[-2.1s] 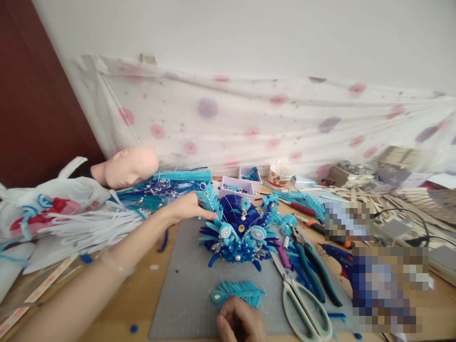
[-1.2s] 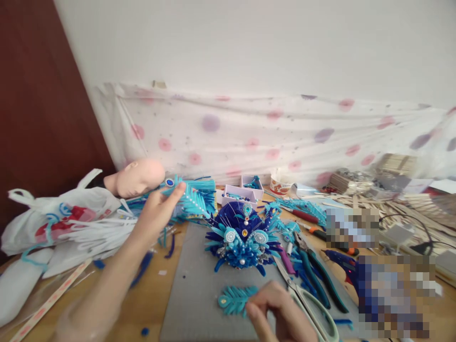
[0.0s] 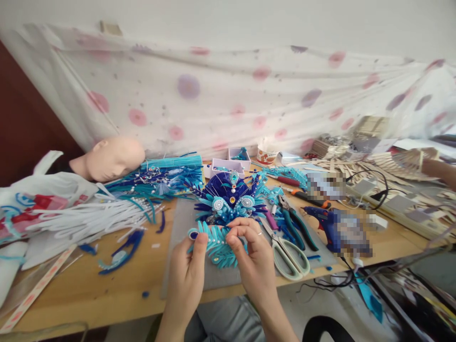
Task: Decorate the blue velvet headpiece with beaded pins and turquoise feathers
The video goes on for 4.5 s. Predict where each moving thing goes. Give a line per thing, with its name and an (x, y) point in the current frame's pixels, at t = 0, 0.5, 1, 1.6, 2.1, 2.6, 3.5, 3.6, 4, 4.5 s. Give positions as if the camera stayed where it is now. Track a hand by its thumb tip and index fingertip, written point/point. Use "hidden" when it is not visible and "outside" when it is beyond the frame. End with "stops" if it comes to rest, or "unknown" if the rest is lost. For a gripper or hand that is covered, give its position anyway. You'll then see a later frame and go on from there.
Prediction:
turquoise feather with blue gem and pearls: (213, 240) (213, 242) (220, 246) (223, 231) (224, 231) (218, 232) (212, 234) (212, 234) (218, 240) (219, 240)
left hand: (205, 229)/(212, 249) (199, 230)/(205, 254) (205, 235)/(207, 259) (206, 237)/(219, 243) (208, 235)/(223, 243) (205, 232)/(216, 232) (194, 236)/(211, 235) (192, 236)/(209, 232) (204, 245)/(213, 246) (199, 244)/(208, 255)
right hand: (229, 231)/(225, 240) (239, 230)/(231, 239) (251, 222)/(245, 233) (218, 239)/(219, 239) (229, 236)/(229, 246) (269, 226)/(279, 226) (273, 228)/(267, 233) (287, 223)/(285, 220) (239, 229)/(237, 250) (253, 231)/(246, 226)

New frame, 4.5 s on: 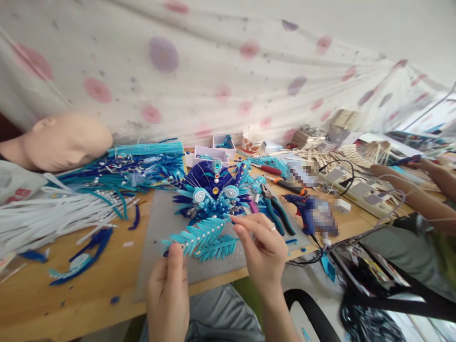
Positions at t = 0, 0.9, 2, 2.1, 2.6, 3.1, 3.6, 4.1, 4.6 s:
turquoise feather with blue gem and pearls: (200, 236) (202, 242) (193, 240) (194, 236) (198, 237) (202, 237) (205, 247) (211, 251) (213, 255)
left hand: (177, 242)/(188, 251) (179, 245)/(186, 256) (207, 246)/(185, 233) (208, 245)/(186, 233) (210, 245)/(188, 234) (212, 247)/(195, 236) (213, 263)/(201, 248) (215, 266)/(204, 248) (218, 263)/(205, 247)
right hand: (237, 224)/(230, 219) (239, 225)/(236, 231) (221, 243)/(218, 253) (220, 244)/(216, 255) (241, 231)/(237, 248) (237, 236)/(231, 232) (220, 246)/(215, 252) (228, 243)/(224, 247) (254, 237)/(246, 246)

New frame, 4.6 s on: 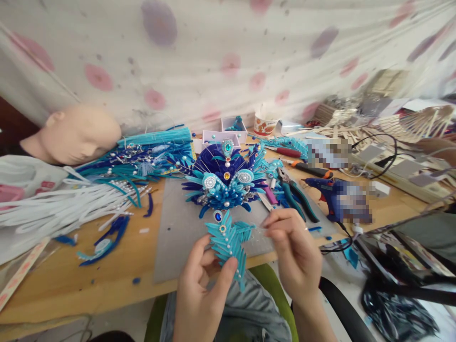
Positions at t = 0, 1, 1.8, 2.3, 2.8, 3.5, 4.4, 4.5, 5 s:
turquoise feather with blue gem and pearls: (227, 244) (222, 246) (227, 264) (240, 257) (237, 253) (220, 240) (217, 242) (213, 242) (201, 238)
left hand: (233, 253)/(218, 236) (224, 257)/(209, 238) (209, 240)/(215, 249) (134, 238)/(147, 257) (145, 241)/(161, 253) (221, 246)/(219, 250) (226, 246)/(225, 241) (222, 244)/(219, 239) (209, 241)/(204, 235)
right hand: (273, 226)/(264, 236) (360, 207)/(334, 229) (224, 248)/(221, 241) (236, 238)/(233, 234) (238, 227)/(238, 229) (238, 266)/(239, 255) (259, 243)/(255, 250) (281, 234)/(271, 246) (216, 275)/(219, 277)

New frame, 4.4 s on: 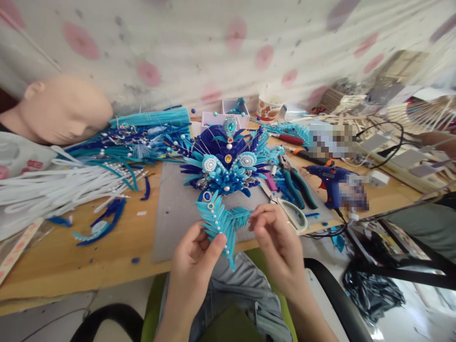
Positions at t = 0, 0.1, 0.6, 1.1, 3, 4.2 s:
turquoise feather with blue gem and pearls: (217, 224) (214, 224) (202, 221) (182, 217) hidden (185, 155)
left hand: (227, 229)/(225, 224) (223, 227)/(220, 222) (210, 223)/(204, 218) (186, 222)/(186, 215) unknown
right hand: (260, 226)/(256, 233) (284, 218)/(273, 229) (216, 255)/(219, 258) (265, 218)/(264, 249) unknown

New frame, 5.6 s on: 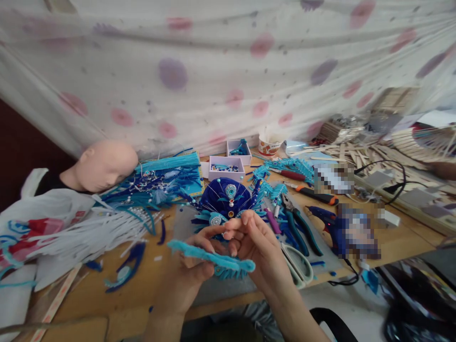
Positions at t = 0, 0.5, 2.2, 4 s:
turquoise feather with blue gem and pearls: (210, 256) (203, 276) (185, 186) (207, 189)
left hand: (215, 263)/(210, 254) (207, 254)/(210, 275) (193, 190)/(187, 189) (213, 197)/(204, 197)

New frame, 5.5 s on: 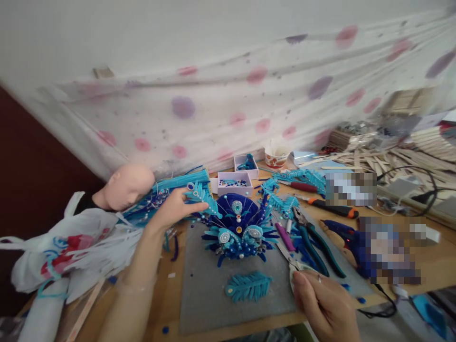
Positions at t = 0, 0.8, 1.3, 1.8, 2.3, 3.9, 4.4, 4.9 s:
turquoise feather with blue gem and pearls: (203, 199) (210, 210) (212, 209) (215, 210) (214, 207) (180, 195) (185, 226) (184, 248)
dark blue hot glue gun: (351, 241) (351, 241) (351, 241) (351, 241) (351, 241) (357, 240) (336, 248) (293, 264)
left hand: (213, 206)/(203, 205) (213, 217)/(206, 214) (216, 213)/(207, 208) (219, 215)/(211, 209) (213, 209)/(212, 199) (183, 198)/(175, 192) (185, 225)/(172, 221) (185, 246)/(182, 245)
right hand: (295, 276)/(302, 308) (278, 267)/(288, 300) (290, 276)/(298, 311) (292, 278)/(302, 315) (303, 275)/(313, 311) (339, 236)/(360, 259) unknown

